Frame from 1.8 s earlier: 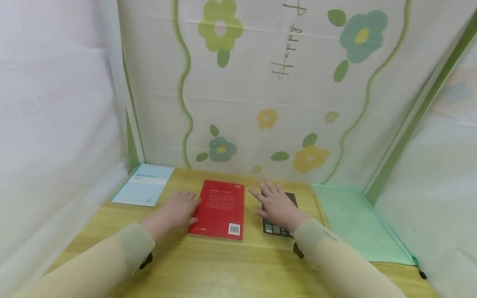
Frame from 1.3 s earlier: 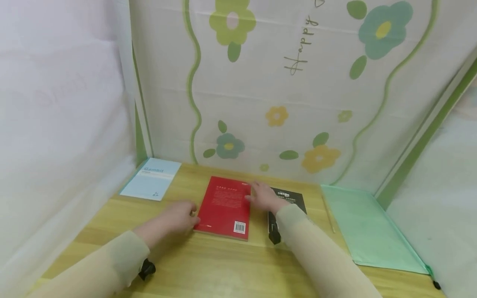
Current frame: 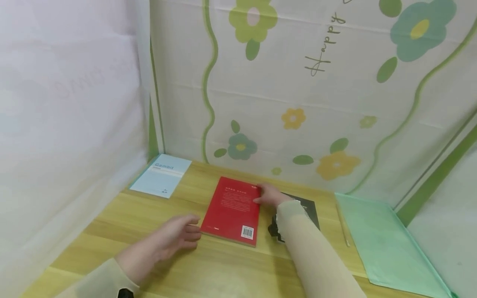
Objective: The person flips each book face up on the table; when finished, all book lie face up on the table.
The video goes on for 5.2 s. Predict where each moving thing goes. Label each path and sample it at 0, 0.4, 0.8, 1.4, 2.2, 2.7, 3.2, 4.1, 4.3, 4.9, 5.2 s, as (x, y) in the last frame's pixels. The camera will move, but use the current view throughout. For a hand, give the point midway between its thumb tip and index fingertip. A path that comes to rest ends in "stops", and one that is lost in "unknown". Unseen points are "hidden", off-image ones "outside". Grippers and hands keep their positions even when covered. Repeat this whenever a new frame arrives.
red book: (233, 210) (233, 210) (233, 210) (233, 209) (234, 210) (234, 210) (234, 209) (235, 204) (235, 203) (237, 198) (238, 197)
right hand: (255, 194) (254, 195) (253, 196) (253, 197) (254, 192) (261, 180) (261, 179) (262, 175) (263, 174) (265, 170) (267, 168)

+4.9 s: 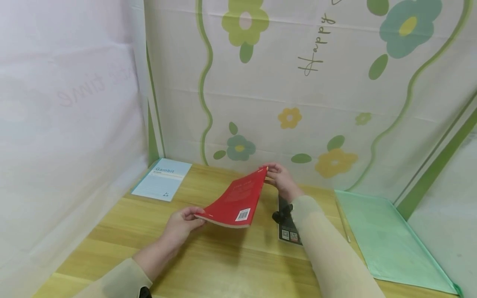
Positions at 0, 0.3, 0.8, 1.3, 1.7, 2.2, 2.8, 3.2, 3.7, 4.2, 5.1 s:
red book: (237, 199) (238, 197) (237, 194) (235, 194) (237, 189) (236, 189) (236, 189) (237, 190) (237, 193) (237, 197) (237, 204)
left hand: (203, 218) (205, 217) (203, 214) (204, 216) (203, 218) (204, 219) (205, 220) (208, 223) (211, 230) (222, 238) (238, 243)
right hand: (264, 169) (265, 168) (265, 164) (266, 164) (267, 161) (267, 160) (267, 160) (267, 160) (265, 161) (259, 160) (248, 162)

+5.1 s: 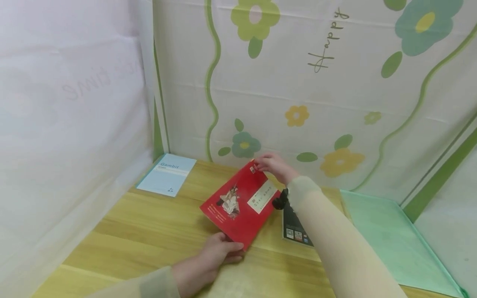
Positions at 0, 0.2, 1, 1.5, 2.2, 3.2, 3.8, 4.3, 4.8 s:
left hand: (242, 243) (246, 244) (252, 241) (253, 244) (253, 243) (255, 246) (257, 254) (282, 258) (286, 241)
right hand: (254, 161) (249, 159) (238, 160) (237, 160) (237, 166) (242, 177) (250, 174) (295, 174) (313, 195)

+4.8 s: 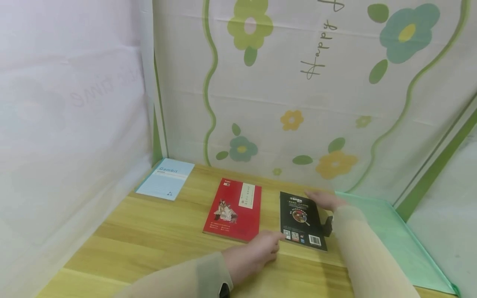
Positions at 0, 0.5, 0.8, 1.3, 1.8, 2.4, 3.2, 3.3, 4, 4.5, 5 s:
left hand: (283, 239) (282, 231) (282, 230) (283, 231) (287, 232) (292, 238) (290, 239) (289, 239) (285, 239) (283, 237) (274, 229)
right hand: (309, 195) (309, 207) (309, 210) (309, 212) (309, 214) (309, 213) (314, 201) (315, 201) (320, 197) stops

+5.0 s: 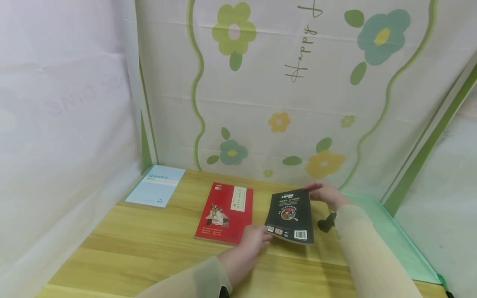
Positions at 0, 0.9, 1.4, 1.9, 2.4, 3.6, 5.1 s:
black book with illustrated cover: (290, 215) (289, 204) (290, 204) (291, 201) (292, 198) (289, 199) (293, 215)
left hand: (266, 229) (268, 226) (267, 223) (269, 222) (272, 223) (274, 224) (293, 245)
right hand: (308, 194) (305, 183) (306, 183) (306, 182) (304, 180) (306, 179) (296, 181)

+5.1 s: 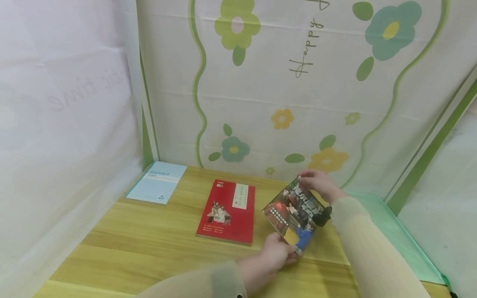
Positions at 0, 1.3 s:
left hand: (296, 245) (304, 252)
right hand: (299, 180) (275, 180)

